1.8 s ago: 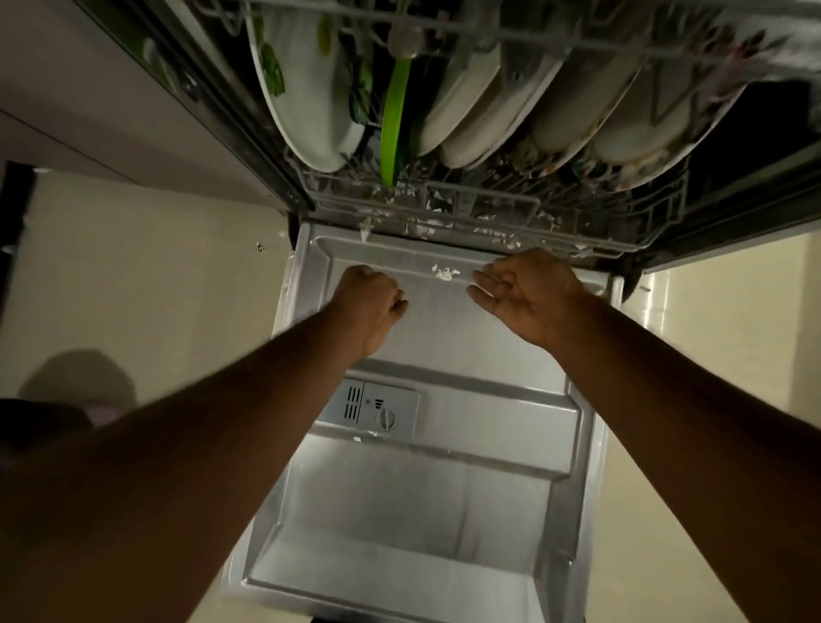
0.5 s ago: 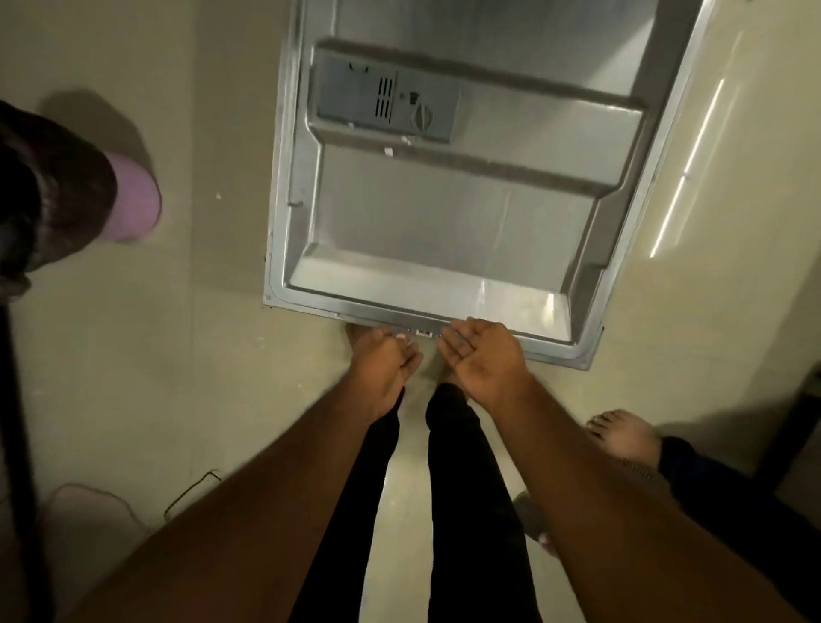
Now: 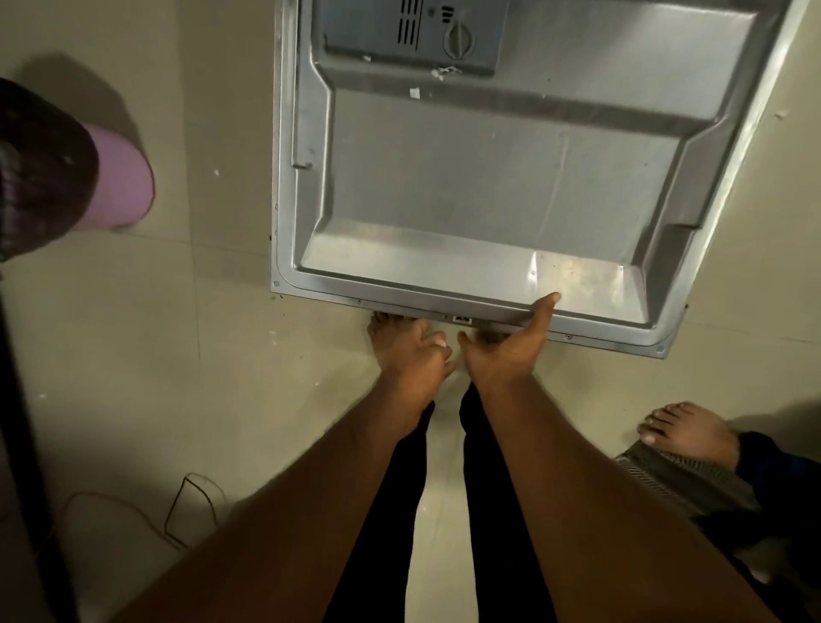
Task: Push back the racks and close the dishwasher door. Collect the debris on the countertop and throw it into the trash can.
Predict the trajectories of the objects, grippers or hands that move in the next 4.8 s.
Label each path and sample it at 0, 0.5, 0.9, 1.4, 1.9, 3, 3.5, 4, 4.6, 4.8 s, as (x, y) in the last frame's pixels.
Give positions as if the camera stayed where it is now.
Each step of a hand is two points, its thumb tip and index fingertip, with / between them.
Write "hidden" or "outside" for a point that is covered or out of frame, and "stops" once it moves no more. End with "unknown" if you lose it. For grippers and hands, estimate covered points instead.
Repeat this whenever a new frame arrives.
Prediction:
silver dishwasher door: (500, 141) (526, 95) hidden hidden hidden hidden hidden hidden hidden hidden
left hand: (436, 334)/(441, 319) (412, 482)/(437, 372) unknown
right hand: (560, 306)/(518, 314) (717, 324)/(584, 318) unknown

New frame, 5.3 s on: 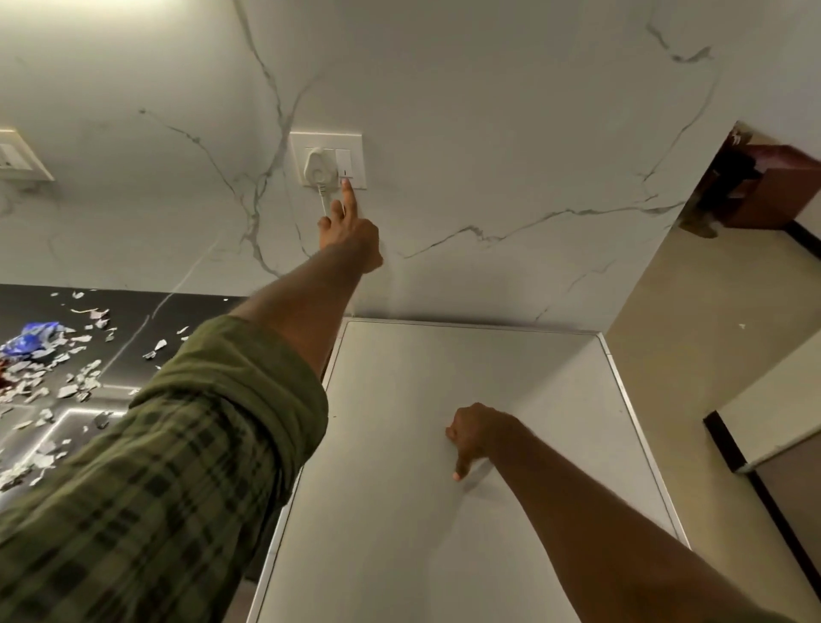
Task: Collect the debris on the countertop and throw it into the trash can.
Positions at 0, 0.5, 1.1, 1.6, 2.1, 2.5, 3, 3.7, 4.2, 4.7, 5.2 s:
left hand: (375, 263)/(368, 253) (369, 252)/(364, 242) (430, 460)/(425, 422) (421, 536)/(416, 486) outside/(368, 566) outside/(354, 612) outside/(352, 615) outside/(367, 579) outside/(366, 577) outside/(366, 577) outside/(365, 578)
right hand: (455, 475)/(463, 444) (448, 476)/(459, 445) (450, 503)/(451, 434) (467, 560)/(458, 480) outside/(496, 602) outside outside outside/(510, 602) outside/(512, 600) outside/(512, 601) outside/(513, 600)

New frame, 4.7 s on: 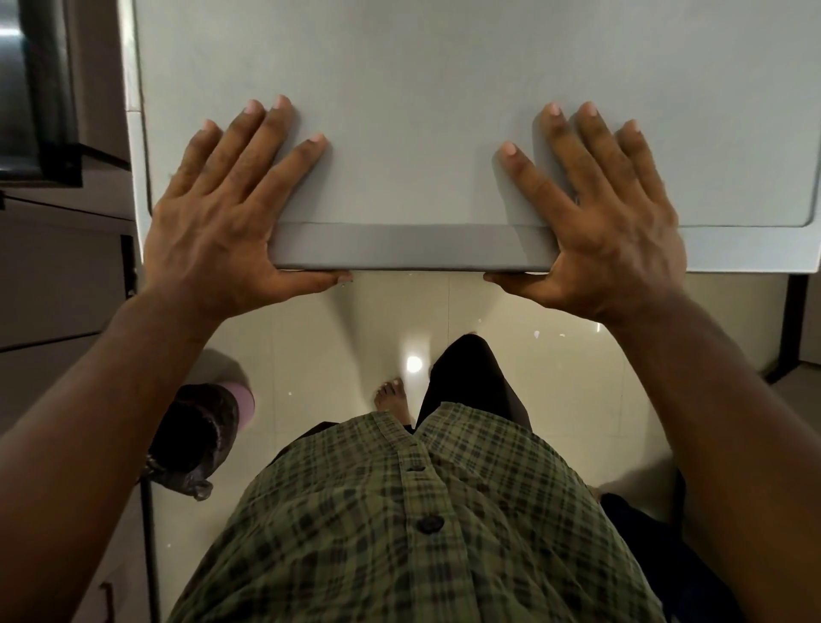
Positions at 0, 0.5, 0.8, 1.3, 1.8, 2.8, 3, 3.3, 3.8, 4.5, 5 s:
left hand: (342, 266)/(297, 129) (341, 263)/(297, 131) (341, 264)/(299, 131) (342, 266)/(301, 132) (342, 263)/(301, 130) (341, 271)/(303, 134) (341, 270)/(302, 129) (341, 269)/(302, 127) (342, 268)/(302, 127) (339, 274)/(302, 133) outside
right hand: (493, 257)/(531, 138) (493, 249)/(533, 139) (492, 251)/(531, 141) (491, 254)/(529, 141) (493, 255)/(528, 143) (490, 276)/(521, 147) (493, 272)/(523, 143) (493, 271)/(522, 142) (494, 277)/(519, 144) (469, 281)/(500, 142) outside/(6, 77)

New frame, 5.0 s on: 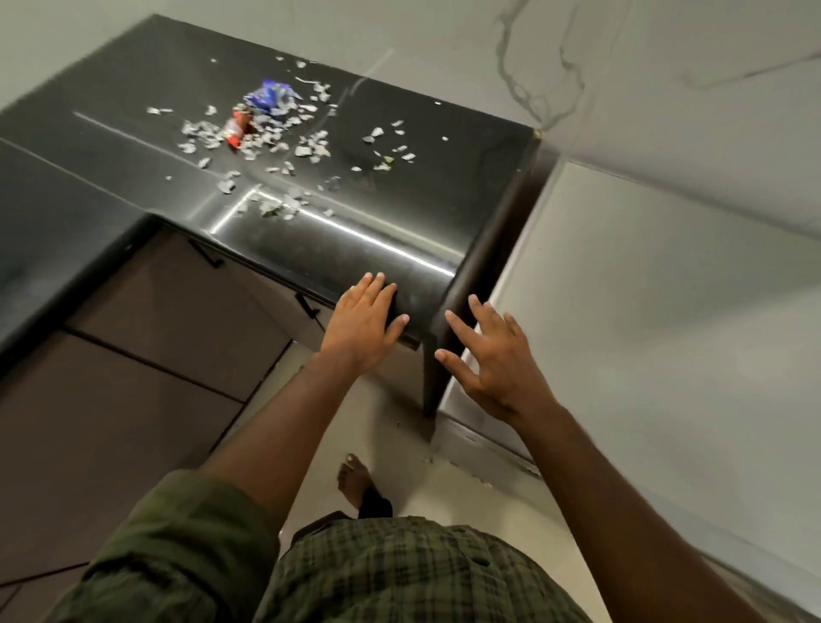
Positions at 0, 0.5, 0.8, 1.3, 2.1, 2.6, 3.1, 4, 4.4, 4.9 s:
red snack wrapper: (237, 127) (237, 127) (237, 127) (237, 127) (237, 127) (237, 127) (237, 127) (301, 152) (308, 167) (284, 166)
pile of white paper scraps: (285, 157) (285, 157) (285, 157) (285, 157) (285, 157) (285, 157) (304, 169) (318, 160) (311, 164) (293, 167)
left hand: (403, 315)/(393, 282) (350, 285)/(356, 269) (351, 276)/(341, 255) (340, 243)/(316, 248) (274, 159)/(276, 160) (266, 160)/(257, 139) (260, 138)/(280, 136) (290, 133)/(297, 127) (231, 129)/(230, 130) (258, 141)/(280, 144)
right hand: (443, 351)/(451, 313) (358, 299)/(386, 271) (349, 290)/(373, 278) (360, 287)/(383, 267) (386, 269)/(401, 272) (345, 214)/(397, 225) (258, 227)/(255, 212) (306, 177)/(313, 156) (367, 172)/(418, 179) (322, 167)/(330, 160)

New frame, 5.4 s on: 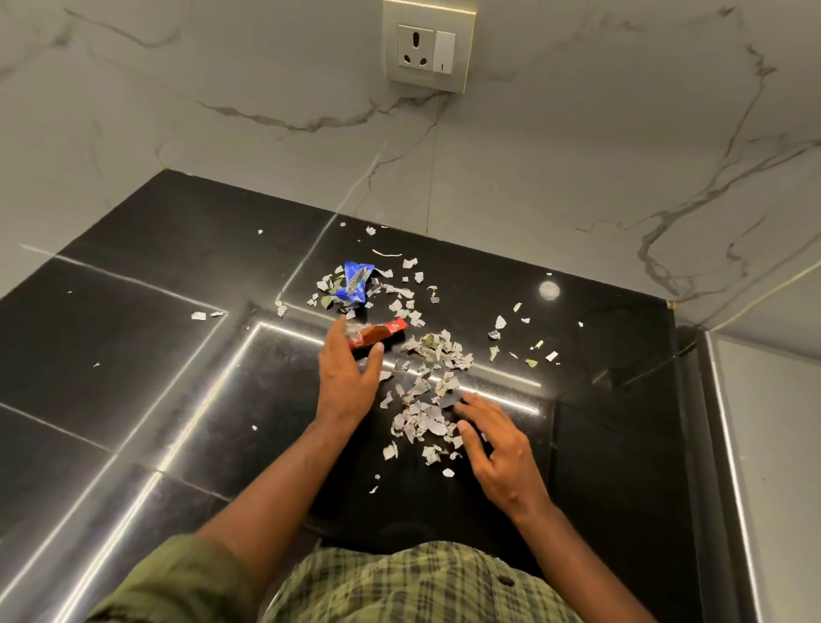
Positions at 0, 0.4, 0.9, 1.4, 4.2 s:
pile of white paper scraps: (430, 405) (430, 405) (420, 433) (408, 422) outside
left hand: (378, 347)/(353, 320) (388, 398)/(377, 362) (376, 399)/(372, 362) (402, 394)/(405, 367) outside
right hand: (463, 424)/(457, 401) (529, 326)/(545, 313) (449, 423)/(453, 382) (381, 437)/(416, 369) outside

